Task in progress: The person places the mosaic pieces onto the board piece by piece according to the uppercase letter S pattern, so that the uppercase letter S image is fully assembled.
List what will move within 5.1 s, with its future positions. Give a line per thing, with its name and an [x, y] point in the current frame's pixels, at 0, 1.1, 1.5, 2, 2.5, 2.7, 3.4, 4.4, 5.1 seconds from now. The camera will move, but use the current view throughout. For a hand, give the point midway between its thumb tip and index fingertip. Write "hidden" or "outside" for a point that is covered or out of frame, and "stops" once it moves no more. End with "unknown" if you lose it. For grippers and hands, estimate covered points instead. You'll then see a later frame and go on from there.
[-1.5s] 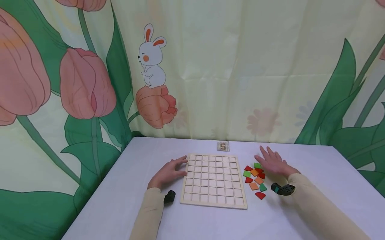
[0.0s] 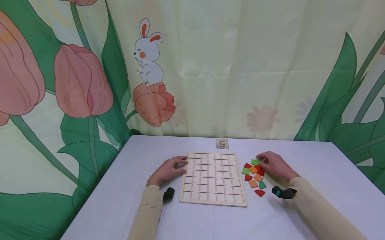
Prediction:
red quarter-circle mosaic piece: [247, 165] [246, 165] [245, 159] [246, 160] [245, 159] [244, 161] [244, 160] [230, 158] [219, 159]
right hand: [260, 163] [247, 166] [246, 162] [246, 162] [245, 162] [246, 162] [246, 162] [231, 161] [220, 162]

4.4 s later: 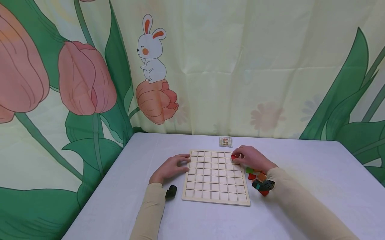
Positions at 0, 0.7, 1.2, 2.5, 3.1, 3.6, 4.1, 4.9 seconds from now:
red quarter-circle mosaic piece: [234, 157] [222, 158] stops
orange square mosaic piece: [257, 169] [257, 169] [257, 169] [257, 169] [257, 169] [257, 169] [254, 166] [248, 160]
right hand: [235, 160] [224, 161] [222, 161] [223, 160] [245, 158] [259, 164] [255, 168] [250, 161]

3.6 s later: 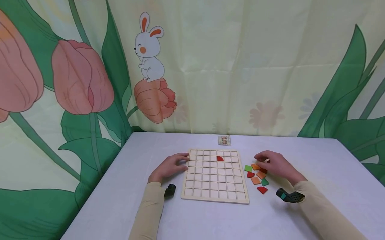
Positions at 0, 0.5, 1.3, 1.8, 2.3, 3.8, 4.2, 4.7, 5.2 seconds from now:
orange square mosaic piece: [255, 167] [253, 164] [247, 159] [241, 153] [225, 154] [213, 158] stops
right hand: [258, 163] [254, 166] [249, 159] [243, 154] [226, 156] [215, 159] [215, 158] [237, 152] [261, 161]

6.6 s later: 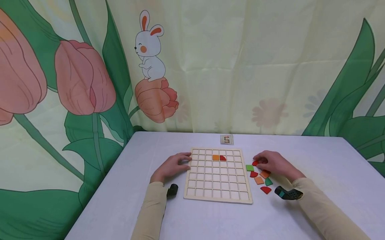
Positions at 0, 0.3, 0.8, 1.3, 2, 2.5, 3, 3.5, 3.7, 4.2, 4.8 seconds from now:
red quarter-circle mosaic piece: [256, 163] [254, 161] [235, 155] [212, 157] [208, 157] stops
right hand: [257, 164] [256, 162] [238, 156] [213, 158] [210, 158] [211, 159] [212, 157] [246, 151] [266, 152] [277, 159] [264, 157]

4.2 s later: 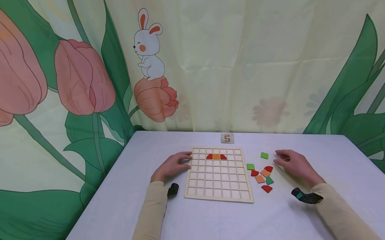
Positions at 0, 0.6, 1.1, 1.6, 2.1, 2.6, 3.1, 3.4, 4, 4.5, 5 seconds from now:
light green square mosaic piece: [264, 155] [264, 155] [264, 154] [261, 153] [229, 158] [212, 163] [209, 163] stops
right hand: [278, 157] [265, 155] [263, 155] [260, 154] [230, 159] [213, 165] [209, 164] [210, 163] [210, 164] [211, 163] [235, 160]

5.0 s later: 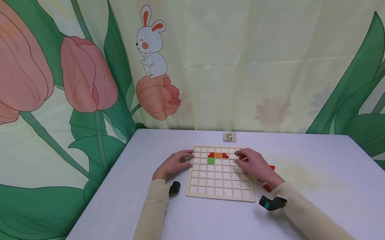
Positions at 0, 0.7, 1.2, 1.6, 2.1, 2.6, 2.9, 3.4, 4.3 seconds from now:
dark green quarter-circle mosaic piece: [271, 180] [271, 180] [271, 180] [271, 180] [271, 178] [275, 177] [276, 181] [273, 179] [244, 162]
right hand: [237, 158] [267, 165] [269, 173] [273, 183] [273, 181] [276, 181] [280, 181] [275, 184] [246, 165]

